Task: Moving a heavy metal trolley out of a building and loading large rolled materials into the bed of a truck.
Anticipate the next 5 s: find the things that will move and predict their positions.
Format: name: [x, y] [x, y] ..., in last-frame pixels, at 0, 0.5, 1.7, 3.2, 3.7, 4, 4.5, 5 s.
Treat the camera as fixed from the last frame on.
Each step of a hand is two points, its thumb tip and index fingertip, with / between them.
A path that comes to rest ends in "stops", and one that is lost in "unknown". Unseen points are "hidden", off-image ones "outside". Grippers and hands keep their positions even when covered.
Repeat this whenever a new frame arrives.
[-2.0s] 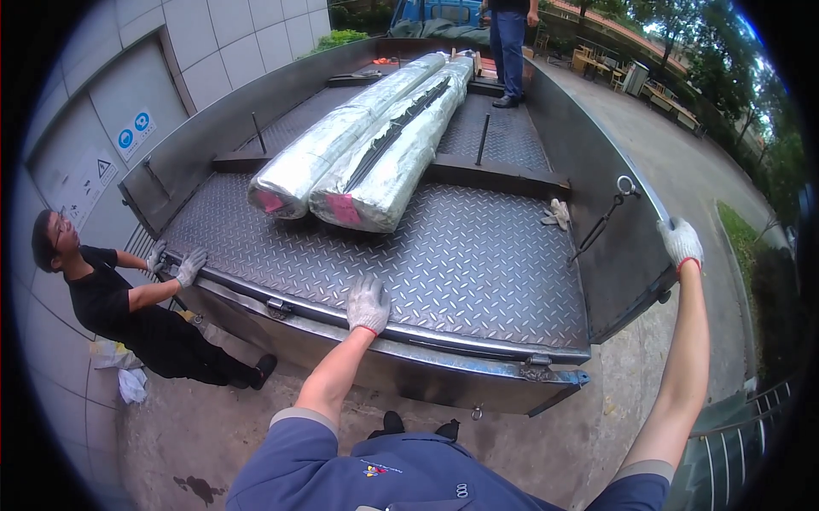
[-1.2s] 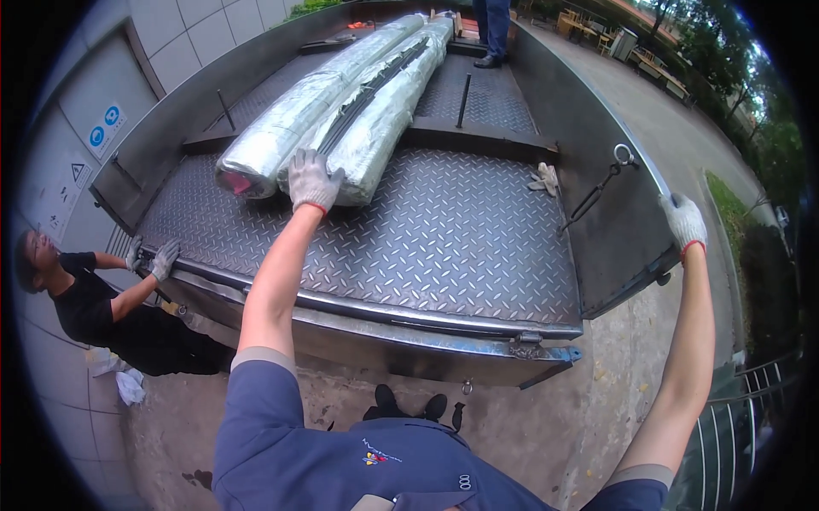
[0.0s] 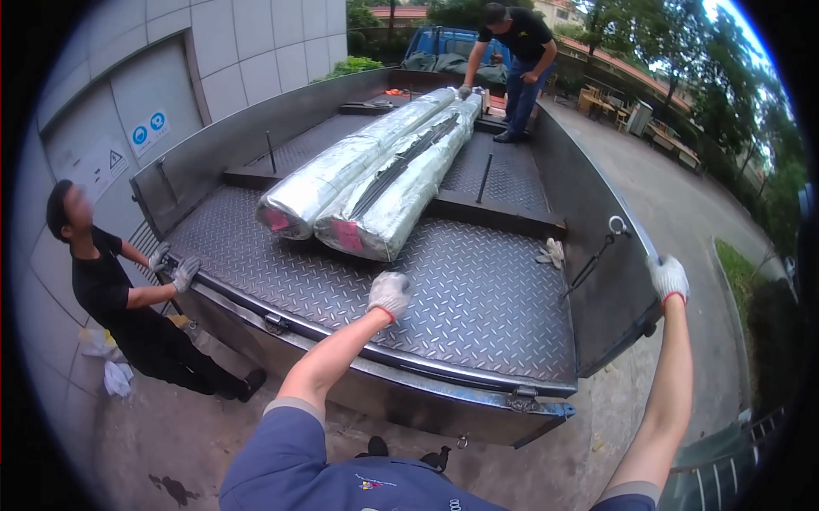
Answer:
left hand: [412, 288]/[405, 288] [402, 332]/[397, 323] [396, 332]/[392, 324] [395, 332]/[390, 325] [395, 340]/[391, 330] [399, 261]/[394, 241] [379, 224]/[363, 212] [366, 227]/[361, 221]

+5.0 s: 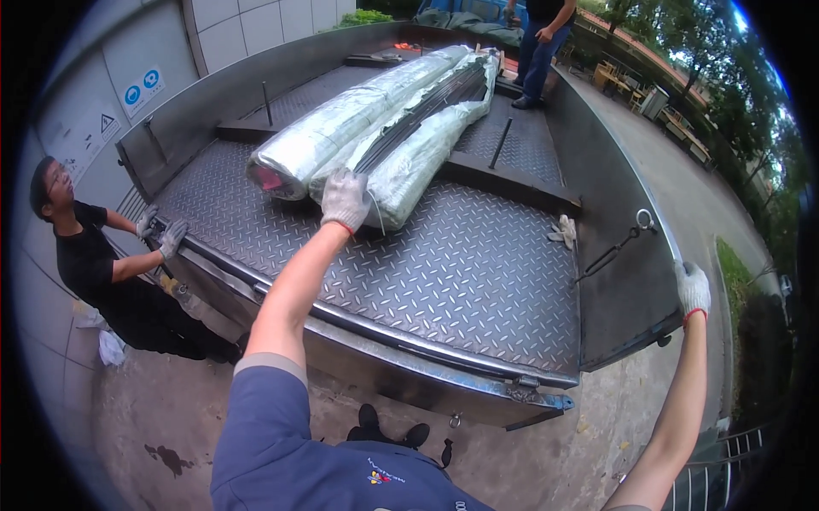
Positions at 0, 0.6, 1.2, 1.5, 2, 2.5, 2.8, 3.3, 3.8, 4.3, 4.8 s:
pale green woven wrapping of a rod bundle: [409, 151] [417, 154] [426, 135] [428, 140] [434, 139] [423, 145] [419, 148] [388, 202] [356, 219] [349, 218] [344, 228]
left hand: [367, 191]/[361, 183] [354, 189]/[356, 176] [363, 189]/[349, 169] [361, 197]/[349, 182] [363, 200]/[357, 194] [377, 221]/[363, 218] [367, 226]/[358, 223] [350, 283]/[347, 280] [292, 239]/[284, 234] [281, 212]/[273, 211] [295, 269]/[294, 256]
right hand: [677, 262]/[685, 265] [680, 260]/[687, 264] [683, 254]/[690, 260] [684, 264]/[689, 270] [683, 261]/[688, 269] [688, 267]/[691, 276] [683, 267]/[687, 278] [667, 276]/[673, 283] [677, 257]/[684, 264] [676, 264]/[681, 269] [683, 254]/[690, 257]

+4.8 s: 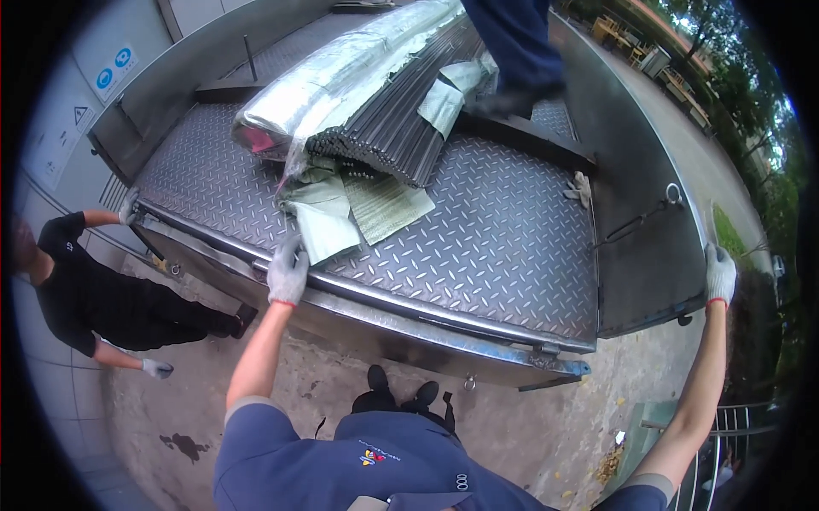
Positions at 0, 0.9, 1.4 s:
left hand: [301, 255]/[299, 239] [326, 319]/[321, 304] [353, 269]/[350, 256]
right hand: [711, 246]/[715, 248] [726, 257]/[727, 260] [699, 252]/[709, 244]

